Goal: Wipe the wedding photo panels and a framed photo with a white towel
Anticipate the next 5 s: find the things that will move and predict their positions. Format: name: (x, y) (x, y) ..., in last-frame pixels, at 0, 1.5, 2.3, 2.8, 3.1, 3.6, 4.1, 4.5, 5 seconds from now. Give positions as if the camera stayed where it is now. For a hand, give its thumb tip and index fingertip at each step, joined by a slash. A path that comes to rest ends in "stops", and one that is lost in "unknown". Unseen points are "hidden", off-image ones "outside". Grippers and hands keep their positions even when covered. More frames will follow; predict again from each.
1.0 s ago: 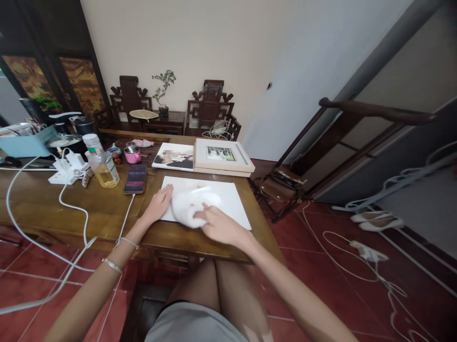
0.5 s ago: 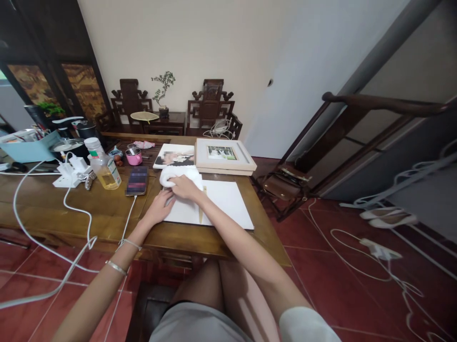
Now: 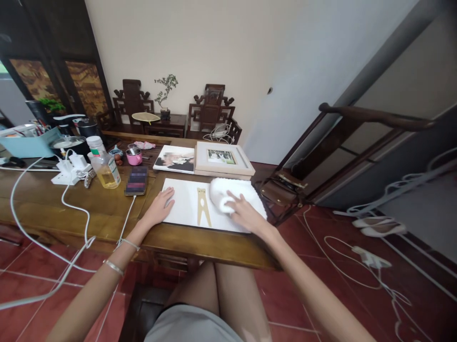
white towel: (235, 198) (227, 188) (224, 190) (232, 201) (208, 195) (212, 191) (202, 224) (196, 190) (205, 188)
left hand: (174, 201)/(177, 192) (175, 200)/(178, 191) (173, 200)/(177, 191) (176, 201)/(180, 194) (175, 200)/(179, 192) (175, 201)/(179, 193) (174, 201)/(179, 194) (169, 191)/(172, 181) (177, 202)/(179, 194)
right hand: (237, 214)/(222, 209) (219, 200)/(212, 194) (214, 197)/(206, 194) (229, 213)/(217, 209) (201, 213)/(190, 206) (210, 207)/(199, 202) (193, 252)/(182, 244) (183, 204)/(178, 197) (200, 197)/(190, 193)

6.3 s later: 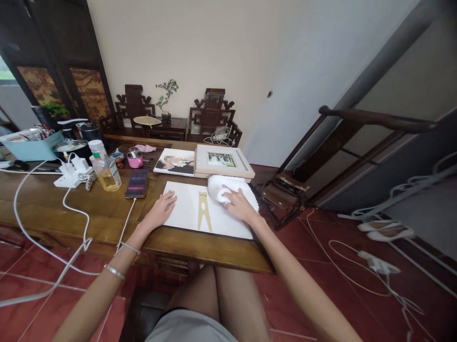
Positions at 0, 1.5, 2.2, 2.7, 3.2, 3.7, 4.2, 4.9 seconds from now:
white towel: (231, 193) (234, 214) (239, 228) (212, 207) (202, 192) (202, 198) (193, 208) (210, 188)
left hand: (175, 204)/(179, 199) (173, 203)/(177, 198) (173, 204)/(177, 199) (174, 203)/(177, 195) (173, 202)/(177, 195) (172, 202)/(177, 195) (172, 197)/(174, 189) (173, 203)/(175, 195)
right hand: (227, 203)/(218, 200) (239, 236)/(225, 232) (250, 254)/(231, 251) (205, 229)/(194, 221) (190, 205)/(184, 198) (193, 211)/(186, 204) (190, 224)/(181, 221) (203, 189)/(197, 186)

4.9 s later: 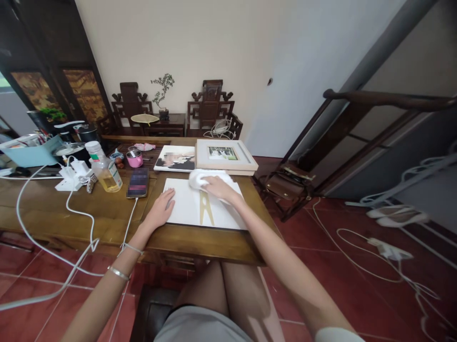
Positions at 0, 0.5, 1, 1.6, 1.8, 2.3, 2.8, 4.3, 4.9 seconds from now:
white towel: (211, 183) (242, 214) (232, 192) (233, 186) (234, 188) (236, 209) (216, 208) (191, 210) (213, 211)
left hand: (175, 201)/(177, 192) (174, 201)/(176, 192) (174, 201)/(175, 192) (174, 201)/(176, 192) (173, 201)/(176, 192) (174, 201)/(176, 192) (174, 201)/(176, 192) (169, 192)/(171, 185) (173, 200)/(176, 192)
right hand: (205, 186)/(198, 183) (254, 236)/(236, 231) (231, 205)/(221, 203) (230, 198)/(221, 197) (231, 200)/(221, 197) (248, 227)/(232, 224) (217, 233)/(199, 226) (190, 230)/(179, 227) unknown

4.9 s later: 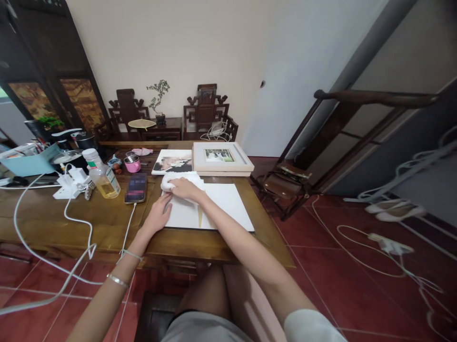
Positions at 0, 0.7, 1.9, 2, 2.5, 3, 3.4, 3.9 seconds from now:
white towel: (212, 214) (239, 215) (227, 186) (229, 184) (244, 224) (226, 191) (225, 210) (216, 204)

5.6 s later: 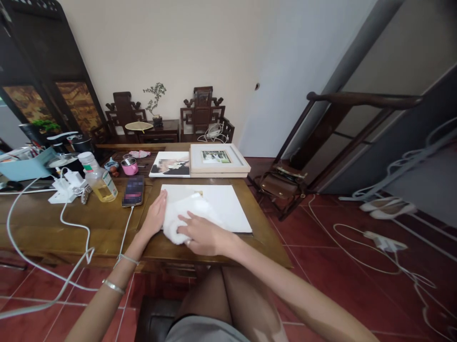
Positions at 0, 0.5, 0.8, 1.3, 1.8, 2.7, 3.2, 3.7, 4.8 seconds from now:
white towel: (189, 218) (176, 185) (206, 186) (236, 219) (225, 188) (229, 195) (229, 203) (230, 207) (232, 220)
left hand: (165, 200)/(168, 192) (171, 207)/(173, 198) stops
right hand: (187, 238)/(179, 236) (163, 194)/(163, 189) (198, 187)/(193, 184) (244, 239)/(229, 234) (224, 202)/(214, 199) (235, 211)/(217, 207) (241, 220)/(221, 218) (241, 225)/(221, 223) (249, 240)/(227, 241)

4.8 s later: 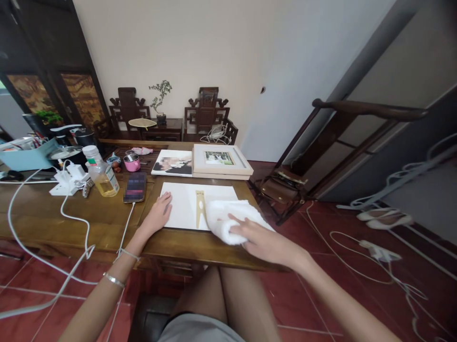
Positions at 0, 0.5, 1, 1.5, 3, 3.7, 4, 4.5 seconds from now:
white towel: (233, 220) (208, 201) (203, 194) (196, 223) (181, 214) (189, 186) (228, 188) (235, 203)
left hand: (172, 205)/(176, 197) (172, 204)/(174, 196) (171, 205)/(175, 196) (171, 205)/(175, 196) (157, 191)/(163, 185) (172, 205)/(176, 197) stops
right hand: (250, 241)/(227, 241) (207, 219)/(191, 213) (202, 208)/(189, 203) (194, 243)/(178, 234) (189, 229)/(178, 232) (188, 194)/(179, 194) (230, 201)/(218, 198) (236, 224)/(220, 216)

